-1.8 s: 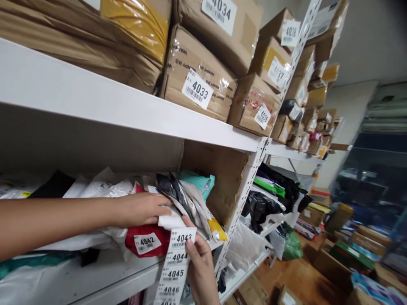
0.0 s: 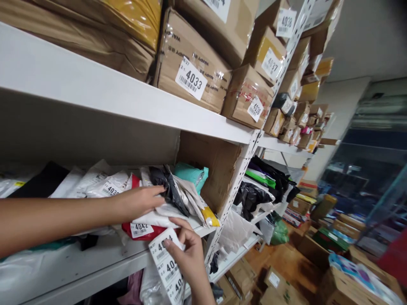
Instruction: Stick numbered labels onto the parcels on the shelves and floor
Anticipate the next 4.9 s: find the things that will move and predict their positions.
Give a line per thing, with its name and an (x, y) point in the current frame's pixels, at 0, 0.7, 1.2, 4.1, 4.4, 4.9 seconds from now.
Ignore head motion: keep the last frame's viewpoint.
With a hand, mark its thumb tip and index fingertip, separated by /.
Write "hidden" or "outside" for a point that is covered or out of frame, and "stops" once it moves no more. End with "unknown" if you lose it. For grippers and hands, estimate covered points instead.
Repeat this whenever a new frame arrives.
strip of numbered labels: (169, 267) (168, 242) (173, 249) (166, 238) (175, 244) (168, 251)
large white mailer bag: (162, 217) (151, 220) stops
dark gray mailer bag: (162, 182) (156, 181) (156, 180) (149, 183) stops
black mailer bag: (178, 197) (178, 197) (178, 197) (188, 185) (179, 196) (166, 202)
label 4045: hidden (168, 226) (169, 218) hidden (185, 215) (178, 213)
left hand: (154, 201)/(157, 208) (171, 199)/(165, 202) (166, 207)/(163, 206) (167, 221)/(169, 217) (159, 209)/(179, 202) (161, 214)/(172, 213)
right hand: (167, 241)/(185, 250) (172, 206)/(169, 216) (172, 219)/(177, 234) (171, 233)/(173, 218) (176, 225)/(175, 220) (178, 215)/(172, 214)

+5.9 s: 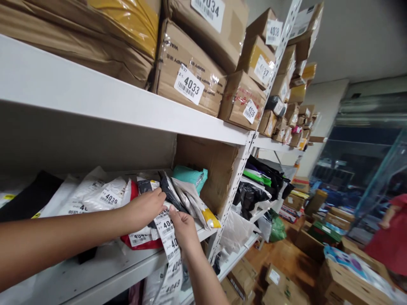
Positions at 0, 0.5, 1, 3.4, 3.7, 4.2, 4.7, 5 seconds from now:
strip of numbered labels: (170, 254) (185, 266) (185, 235) (187, 230) (188, 241) (182, 247) (198, 250) (192, 249)
black mailer bag: (167, 193) (168, 207) (164, 215) (168, 220) stops
small white mailer bag: (178, 193) (178, 193) (178, 193) (173, 197) (171, 196) (171, 191) (172, 209) (170, 210)
label 4049: (171, 270) (179, 264) (185, 258) hidden (188, 247) (183, 246) (186, 244) (188, 244)
left hand: (163, 204)/(160, 206) (164, 202)/(165, 186) (178, 202)/(173, 212) (178, 207)/(172, 217) (185, 208)/(177, 211) (179, 204)/(174, 208) (177, 204)/(175, 201) (181, 201)/(180, 205)
right hand: (170, 206)/(175, 226) (187, 248)/(195, 258) (189, 210)/(181, 211) (192, 219)/(184, 220) (192, 212)/(183, 215) (185, 206)/(185, 221) (194, 218)/(197, 237) (197, 223)/(200, 237)

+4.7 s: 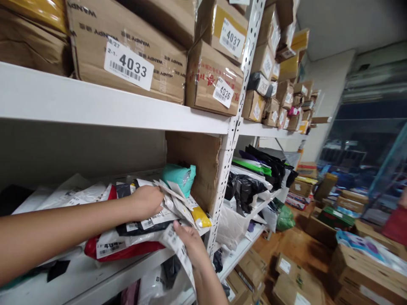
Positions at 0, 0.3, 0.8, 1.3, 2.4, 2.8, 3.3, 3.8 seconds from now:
strip of numbered labels: (180, 254) (173, 254) (174, 243) (178, 242) (185, 262) (174, 257) (199, 249) (188, 245)
small white plastic pouch: (172, 202) (171, 201) (173, 205) (171, 210) (171, 220) (164, 213) stops
small white printed packet: (179, 203) (179, 203) (179, 203) (185, 191) (182, 208) (179, 197) (181, 208) (180, 212)
label 4049: (167, 250) (169, 249) (173, 247) (178, 236) (179, 238) (172, 230) (197, 227) (186, 236)
left hand: (161, 206)/(160, 202) (166, 202)/(165, 206) (167, 213)/(174, 219) (173, 202)/(183, 196) (173, 209)/(172, 206) (170, 204)/(173, 197) (170, 199)/(178, 191) (178, 205)/(178, 203)
right hand: (176, 220)/(183, 239) (179, 226)/(185, 239) (179, 229)/(175, 226) (182, 213)/(185, 233) (187, 238)/(191, 255) (176, 240)/(177, 252) (200, 238)/(208, 252) (191, 249)/(201, 257)

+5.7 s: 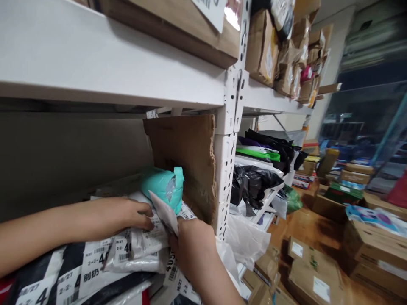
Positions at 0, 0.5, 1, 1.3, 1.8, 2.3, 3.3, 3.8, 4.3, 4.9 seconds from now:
strip of numbered labels: (178, 278) (184, 279) outside outside outside outside outside outside outside outside
small white printed packet: (149, 236) (152, 241) (155, 247) (157, 251) (151, 244) (145, 237) (161, 245) (155, 243) (153, 237) (150, 229)
flat pale gray packet: (165, 213) (163, 214) (168, 220) (168, 220) (156, 223) (150, 232) (150, 232) (150, 232) (150, 232) (161, 221)
label 4049: hidden hidden hidden (157, 287) (154, 279) (159, 252) (156, 240) (156, 241) hidden hidden
right hand: (176, 235)/(175, 234) (178, 237)/(178, 230) (189, 259)/(195, 270) (184, 255)/(189, 259) (162, 280)/(173, 240) (164, 249)/(169, 255) (183, 298)/outside outside/(165, 304) (179, 285)/(171, 273) (162, 288)/(155, 288)

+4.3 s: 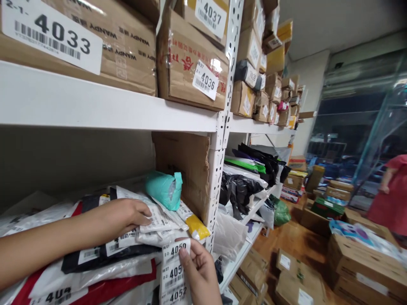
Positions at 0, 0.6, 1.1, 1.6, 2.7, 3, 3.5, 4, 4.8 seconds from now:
strip of numbered labels: (174, 273) (162, 273) (161, 267) (158, 265) (173, 261) (177, 260) (176, 268) (175, 257) (176, 259)
small white printed packet: (160, 223) (158, 216) (161, 220) (158, 223) (165, 223) (165, 222) (165, 224) (166, 215) hidden
flat pale gray packet: (172, 219) (172, 212) (172, 207) stops
right hand: (181, 249)/(174, 246) (167, 257)/(161, 256) (165, 253)/(162, 251) (168, 250)/(165, 248) unknown

